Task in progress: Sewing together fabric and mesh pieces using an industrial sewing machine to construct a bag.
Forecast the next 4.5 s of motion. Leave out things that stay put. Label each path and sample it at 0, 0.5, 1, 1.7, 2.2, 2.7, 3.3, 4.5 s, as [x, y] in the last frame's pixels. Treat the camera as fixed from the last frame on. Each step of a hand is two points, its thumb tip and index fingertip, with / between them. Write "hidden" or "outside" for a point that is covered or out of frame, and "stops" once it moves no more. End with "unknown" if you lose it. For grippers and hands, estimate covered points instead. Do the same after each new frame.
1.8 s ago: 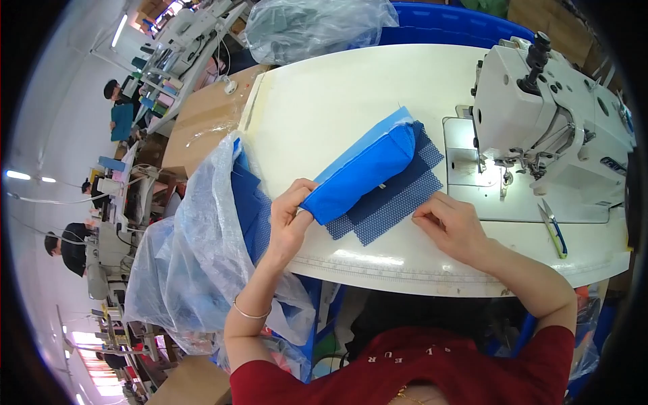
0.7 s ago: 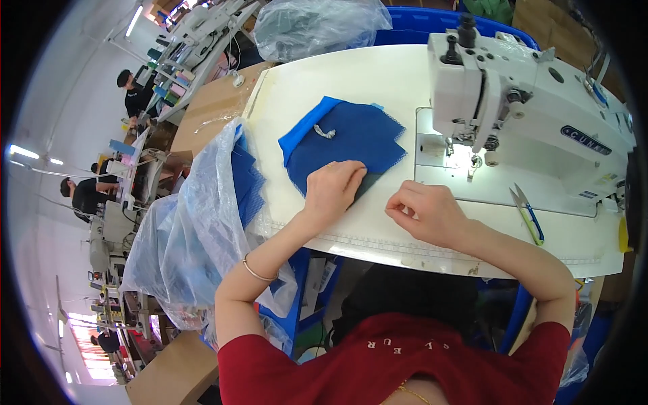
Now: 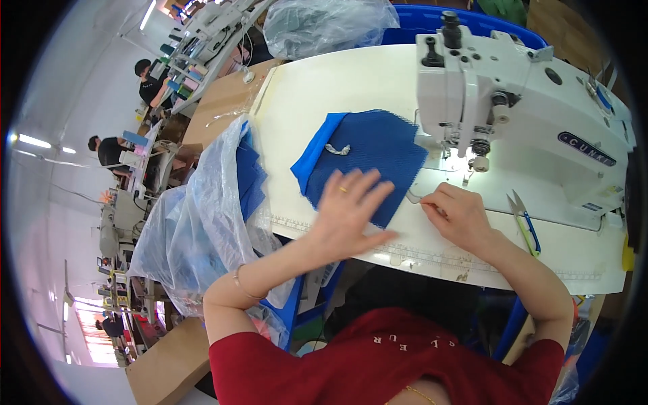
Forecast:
blue fabric and mesh bag piece: [359, 160] [360, 173] [349, 166] [349, 171] [352, 175] [357, 177] [378, 187] [367, 198]
left hand: [387, 230]/[388, 187] [360, 184]/[362, 179] [303, 158]/[315, 157] [399, 192]/[398, 175] [382, 247]/[402, 225] [351, 226]/[359, 217] [406, 166]/[400, 162] [400, 183]/[407, 172]
right hand: [428, 207]/[428, 206] [426, 215]/[424, 208] [390, 222]/[381, 204] [394, 253]/[383, 239] [422, 217]/[401, 203] [405, 241]/[401, 216] [412, 208]/[420, 185] [413, 208]/[414, 224]

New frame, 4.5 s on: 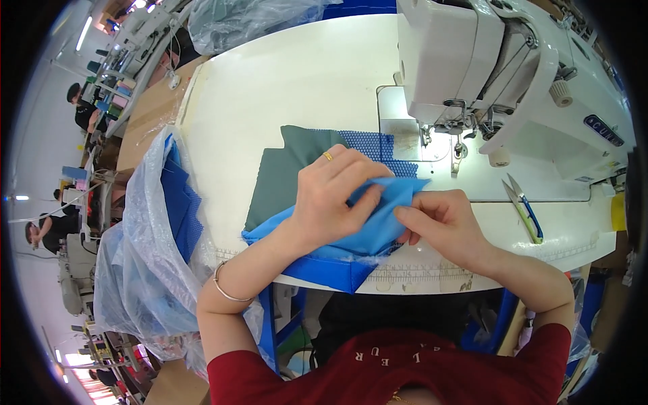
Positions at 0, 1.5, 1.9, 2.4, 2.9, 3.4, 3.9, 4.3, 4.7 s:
blue fabric and mesh bag piece: [334, 213] [344, 218] [334, 211] [349, 198] [354, 200] [352, 201] [357, 197] stops
left hand: [373, 185]/[382, 170] [384, 185]/[379, 177] [379, 173]/[379, 162] [410, 163]/[406, 156] [404, 161]/[397, 154] [406, 159]/[394, 147] [407, 142]/[403, 135] stops
right hand: [397, 215]/[400, 233] [399, 203]/[406, 212] [396, 230]/[391, 211] [401, 270]/[395, 257] [420, 209]/[423, 184] [420, 206]/[423, 182] [430, 188]/[430, 167] [432, 185]/[427, 163] [433, 181]/[430, 160]

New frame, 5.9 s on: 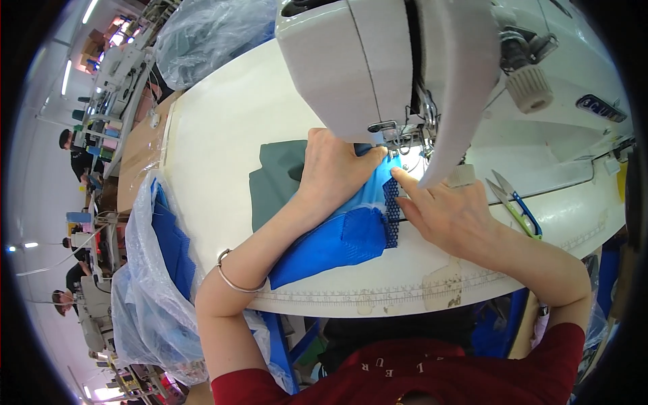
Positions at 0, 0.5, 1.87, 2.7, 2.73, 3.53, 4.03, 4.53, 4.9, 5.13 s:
blue fabric and mesh bag piece: [329, 215] [329, 206] [329, 193] [298, 224] [298, 223] [287, 241] [297, 219] [269, 227] [258, 225] [259, 228]
left hand: [377, 151]/[372, 144] [369, 143]/[365, 140] [374, 137]/[367, 126] [315, 155]/[311, 150] [316, 156]/[312, 150] [257, 229]/[248, 212] [272, 228]/[271, 219] [196, 205]/[216, 203] [174, 207]/[193, 199] [177, 211]/[193, 198]
right hand: [405, 202]/[401, 174] [403, 203]/[399, 170] [407, 199]/[400, 170] [411, 195]/[401, 166] [411, 195]/[401, 166] outside [325, 356]/[303, 354] [362, 286]/[339, 274] [373, 291]/[350, 284] [374, 295]/[352, 289]

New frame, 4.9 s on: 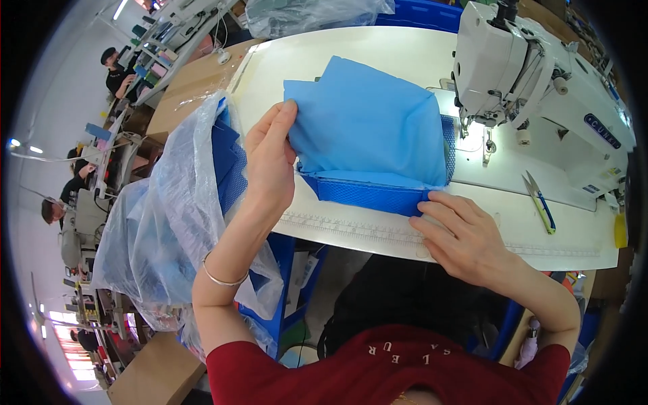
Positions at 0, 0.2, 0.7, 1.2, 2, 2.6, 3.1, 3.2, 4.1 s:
blue fabric and mesh bag piece: [370, 142] [369, 144] [360, 166] [348, 163] [396, 207] [408, 210] [405, 215] stops
left hand: [285, 103]/[303, 106] [287, 108]/[303, 106] [278, 119]/[300, 119] [289, 80]/[311, 74] [422, 129]/[427, 139] [451, 179]/[451, 137] [431, 165]/[441, 142] [440, 171]/[445, 136] [435, 154]/[431, 152]
right hand: [431, 238]/[419, 221] [431, 242]/[420, 227] [405, 143]/[407, 135] [342, 281]/[325, 261] [437, 181]/[429, 172] [443, 171]/[439, 180] [441, 169]/[440, 182] [441, 169]/[441, 182] [442, 172]/[441, 188]

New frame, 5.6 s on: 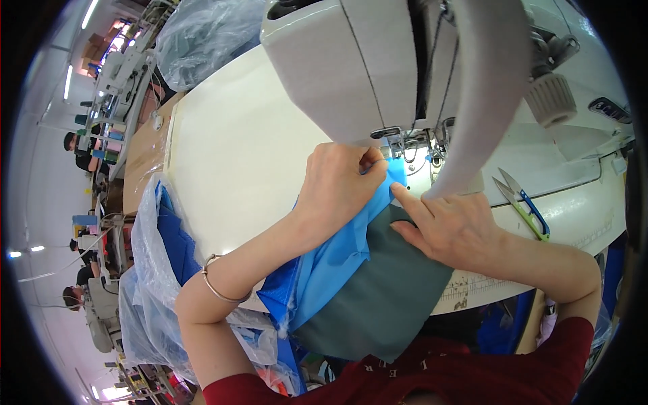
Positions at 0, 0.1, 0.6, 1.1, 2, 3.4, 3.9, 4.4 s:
blue fabric and mesh bag piece: [352, 263] [353, 263] [354, 264] [356, 263] [357, 261] [359, 250] [358, 251] [356, 246]
left hand: [374, 163]/[372, 160] [375, 162]/[373, 159] [373, 160]/[371, 157] [377, 168]/[375, 163] [375, 160]/[373, 160] [374, 153]/[368, 154] [373, 150]/[367, 151] [371, 142]/[368, 139]
right hand: [400, 229]/[401, 189] [403, 227]/[404, 189] [402, 228]/[400, 183] [403, 229]/[410, 202] [405, 221]/[412, 194] [409, 209]/[408, 170] [406, 210]/[402, 175] [407, 206]/[402, 170]

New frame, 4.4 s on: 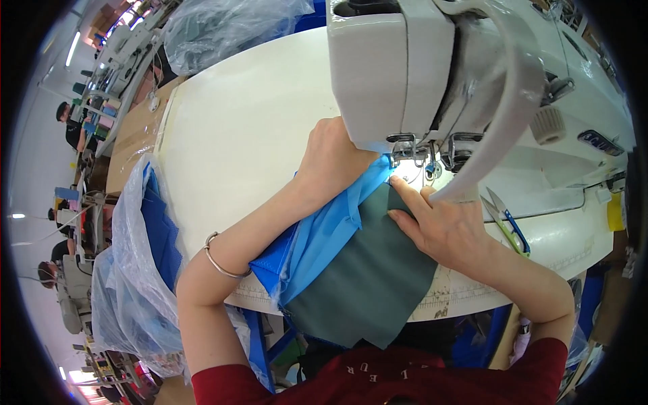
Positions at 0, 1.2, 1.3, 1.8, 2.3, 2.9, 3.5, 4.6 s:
blue fabric and mesh bag piece: [344, 248] [302, 244] [300, 251] [309, 249] [311, 254] [302, 287] [319, 267] [329, 276]
left hand: [369, 150]/[367, 147] [263, 128]/[267, 126] [197, 136]/[204, 131] [366, 333]/[372, 324] [296, 317]/[319, 306] [328, 228]/[331, 217] [366, 233]/[386, 208] [370, 213]/[372, 203]
right hand: [397, 214]/[397, 180] [403, 213]/[397, 178] [404, 209]/[399, 177] [400, 200]/[400, 178] [400, 221]/[401, 190] [305, 318]/[309, 332] [394, 243]/[373, 236] [393, 235]/[394, 228]

